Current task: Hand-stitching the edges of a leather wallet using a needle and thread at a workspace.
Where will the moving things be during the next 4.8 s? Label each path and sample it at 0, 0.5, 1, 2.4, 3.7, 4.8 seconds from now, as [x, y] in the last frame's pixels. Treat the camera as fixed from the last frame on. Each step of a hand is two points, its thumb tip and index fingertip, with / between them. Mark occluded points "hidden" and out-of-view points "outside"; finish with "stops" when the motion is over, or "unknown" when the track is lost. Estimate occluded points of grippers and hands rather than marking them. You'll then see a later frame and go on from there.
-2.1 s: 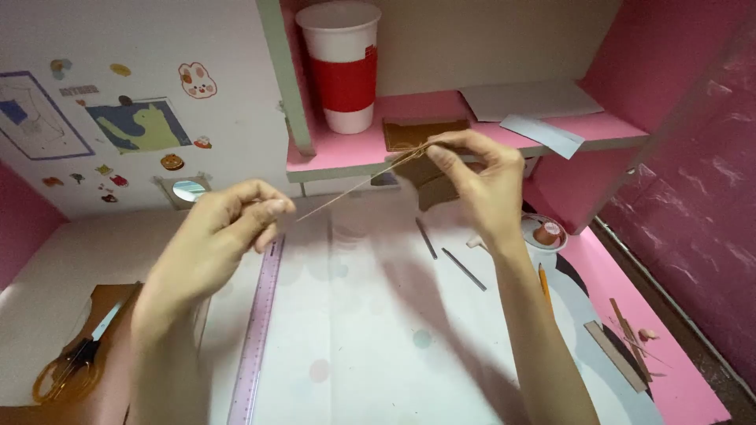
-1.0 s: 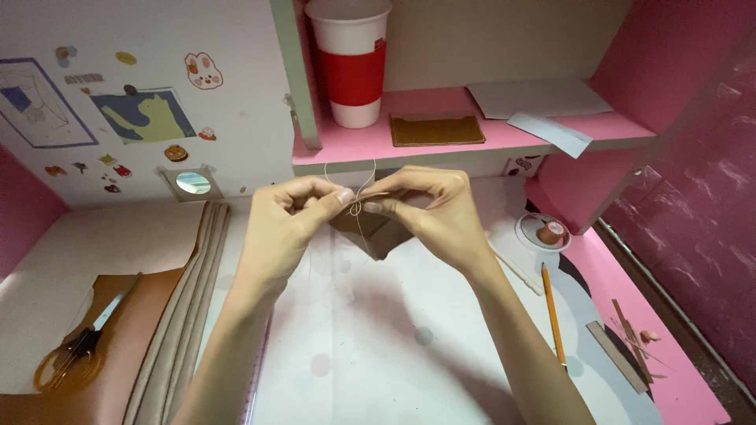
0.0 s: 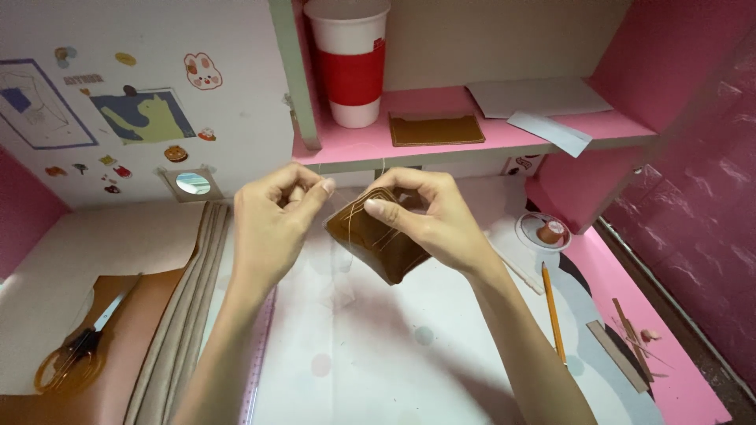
brown leather wallet: [378, 234] [395, 232] [424, 199] [392, 206] [386, 205] [389, 221]
sewing needle with tan thread: [330, 183] [362, 202] [267, 192] [310, 221] [357, 198] [236, 152]
left hand: [325, 187]/[327, 196] [356, 210]/[356, 210] [259, 195]/[263, 200] [295, 216]/[310, 234] [349, 201]/[359, 206] [220, 150]/[226, 162]
right hand: [363, 205]/[360, 203] [370, 199]/[371, 190] [412, 165]/[417, 157] [394, 174]/[400, 161] [380, 195]/[369, 188] [378, 195]/[368, 187]

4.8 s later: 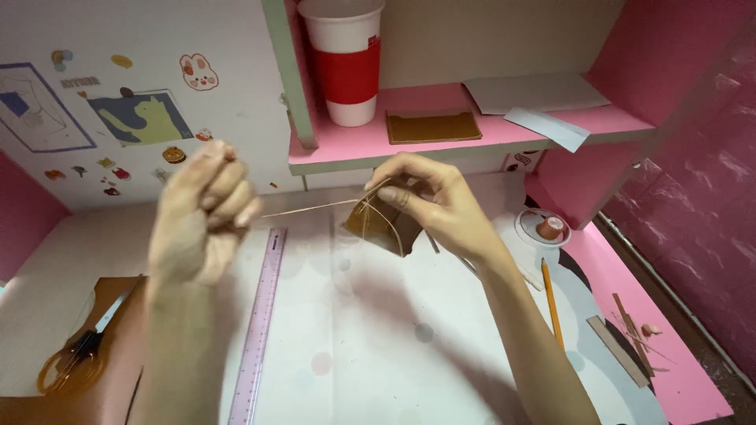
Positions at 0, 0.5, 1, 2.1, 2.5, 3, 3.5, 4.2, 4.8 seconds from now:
brown leather wallet: [385, 220] [429, 194] [478, 171] [407, 215] [412, 219] [415, 225] [415, 229] [422, 235] [402, 233]
sewing needle with tan thread: [230, 153] [117, 151] [12, 180] [372, 198] [374, 200] [374, 205] [376, 211] [378, 223] [362, 198]
left hand: [214, 151]/[221, 163] [113, 140]/[119, 153] outside [361, 199]/[372, 203] [363, 198]/[374, 201] [361, 200]/[372, 204] [362, 206]/[382, 207] [358, 226]/[382, 222] [354, 201]/[357, 195]
right hand: [374, 194]/[364, 186] [427, 157]/[414, 144] [486, 129]/[484, 142] [395, 179]/[384, 183] [389, 187]/[383, 189] [389, 192]/[387, 195] [388, 196]/[386, 201] [390, 210]/[387, 214] [377, 202]/[387, 210]

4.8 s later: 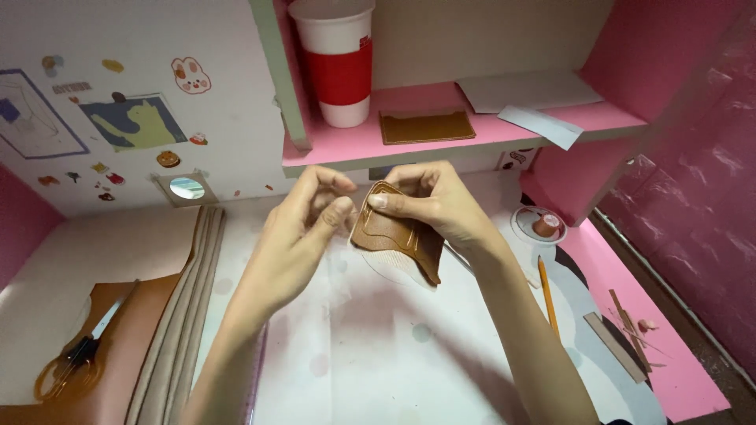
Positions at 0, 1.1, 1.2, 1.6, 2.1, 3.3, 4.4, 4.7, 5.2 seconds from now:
brown leather wallet: [397, 233] [457, 163] [450, 163] [380, 189] [367, 216] [379, 219] [380, 217] [372, 216] [368, 214]
sewing needle with tan thread: [356, 198] [90, 153] [98, 162] [325, 185] [323, 189] [342, 204] [301, 225] [344, 202] [347, 206]
left hand: [348, 202]/[351, 196] [76, 140]/[71, 154] [84, 160]/[86, 163] [313, 180]/[329, 186] [317, 186]/[323, 190] [337, 206]/[339, 207] [284, 227]/[296, 226] [328, 201]/[348, 209] [333, 209]/[353, 209]
right hand: [371, 202]/[381, 210] [470, 121]/[471, 121] [461, 122]/[463, 121] [375, 170]/[370, 167] [362, 188]/[356, 186] [367, 185]/[368, 173] [375, 191]/[372, 179] [369, 185]/[368, 175] [366, 190]/[360, 175]

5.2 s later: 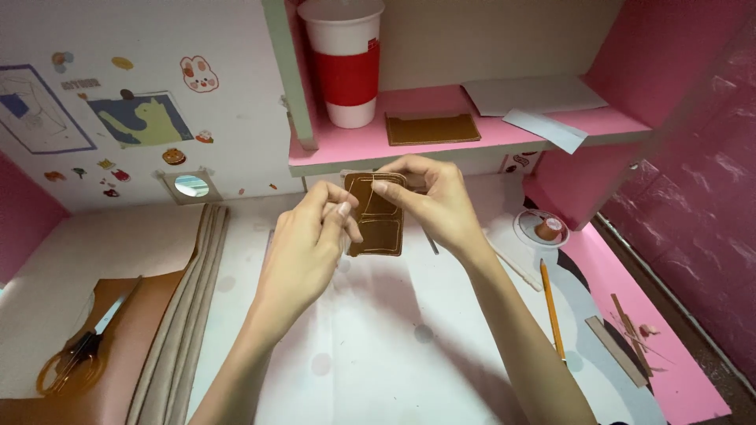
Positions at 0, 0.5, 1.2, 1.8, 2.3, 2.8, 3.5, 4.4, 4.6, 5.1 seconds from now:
brown leather wallet: [374, 214] [377, 218] [381, 208] [383, 221] [382, 232] [385, 246] [385, 232] [456, 189] [442, 196] [402, 218]
sewing needle with tan thread: [354, 205] [361, 205] [361, 203] [359, 204] [348, 191] [347, 196] [259, 164] [109, 161] [77, 160] [342, 190]
left hand: [341, 208]/[360, 208] [352, 212]/[366, 215] [348, 212]/[364, 214] [349, 212]/[364, 215] [340, 189]/[346, 217] [345, 196]/[358, 202] [242, 159]/[250, 163] unknown
right hand: [372, 189]/[367, 175] [372, 190]/[367, 177] [371, 195]/[366, 185] [371, 196]/[367, 188] [369, 194]/[363, 189] [363, 209]/[358, 206] [364, 221]/[362, 214] [442, 163]/[439, 167] [430, 171]/[431, 170] [385, 192]/[393, 202]

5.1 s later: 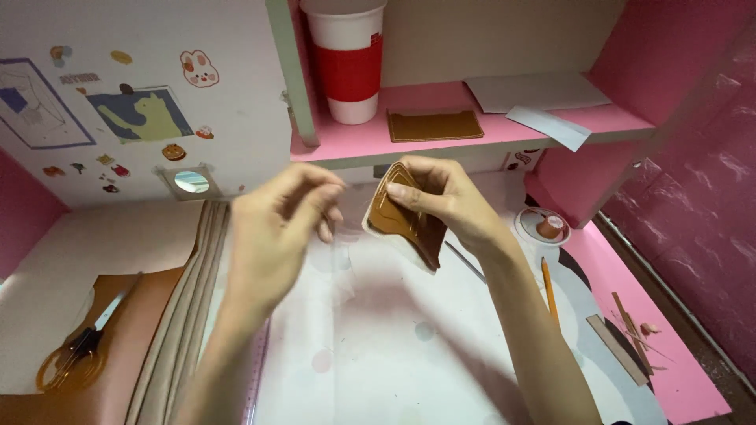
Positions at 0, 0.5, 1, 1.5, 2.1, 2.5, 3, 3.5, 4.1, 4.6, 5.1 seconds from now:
brown leather wallet: [405, 216] [403, 215] [402, 221] [392, 224] [395, 224] [401, 214] [487, 144] [400, 174] [373, 209] [380, 233] [383, 222]
sewing needle with tan thread: [345, 187] [361, 196] [366, 202] [354, 184] [370, 202] [342, 195] [267, 186] [308, 168] [319, 181] [295, 167] [305, 165]
left hand: [331, 185]/[338, 195] [348, 192]/[357, 201] [359, 198]/[367, 207] [342, 182]/[350, 177] [360, 199]/[367, 201] [334, 193]/[333, 204] [258, 184]/[259, 197] [304, 169]/[307, 167] [314, 174]/[321, 176] [285, 162]/[279, 174] [304, 175]/[293, 171]
right hand: [388, 189]/[396, 200] [385, 191]/[389, 197] [375, 199]/[380, 204] [370, 203]/[378, 205] [372, 196]/[390, 207] [385, 183]/[410, 193] [496, 108]/[507, 117] [394, 164]/[400, 159] [358, 196]/[357, 194] [364, 207]/[362, 211] [370, 197]/[370, 198]

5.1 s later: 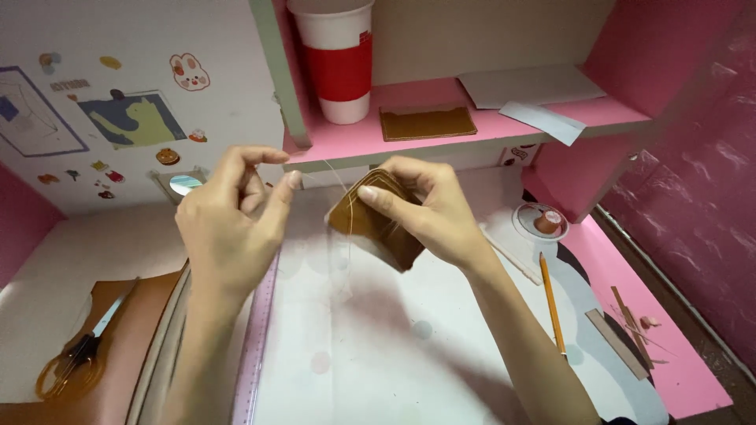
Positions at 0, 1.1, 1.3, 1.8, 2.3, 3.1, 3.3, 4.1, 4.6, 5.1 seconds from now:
brown leather wallet: [376, 221] [402, 193] [398, 193] [378, 201] [371, 215] [365, 209] [369, 218] [387, 210] [447, 175] [432, 187]
sewing needle with tan thread: [295, 165] [431, 329] [421, 318] [359, 210] [352, 192] [322, 183] [342, 196] [185, 143] [67, 150] [183, 159]
left hand: [294, 175]/[283, 171] [412, 336]/[404, 338] [409, 324]/[408, 326] [342, 209]/[368, 217] [341, 192]/[360, 209] [314, 177]/[324, 212] [334, 191]/[339, 195] [169, 148]/[191, 150] [55, 143]/[80, 161] [159, 183]/[185, 153]
right hand: [361, 196]/[361, 197] [392, 154]/[398, 161] [391, 151]/[402, 162] [373, 168]/[372, 169] [358, 185]/[360, 177] [364, 191]/[355, 188] [360, 198]/[356, 196] [373, 182]/[371, 175] [442, 141]/[438, 142] [427, 149]/[427, 155]

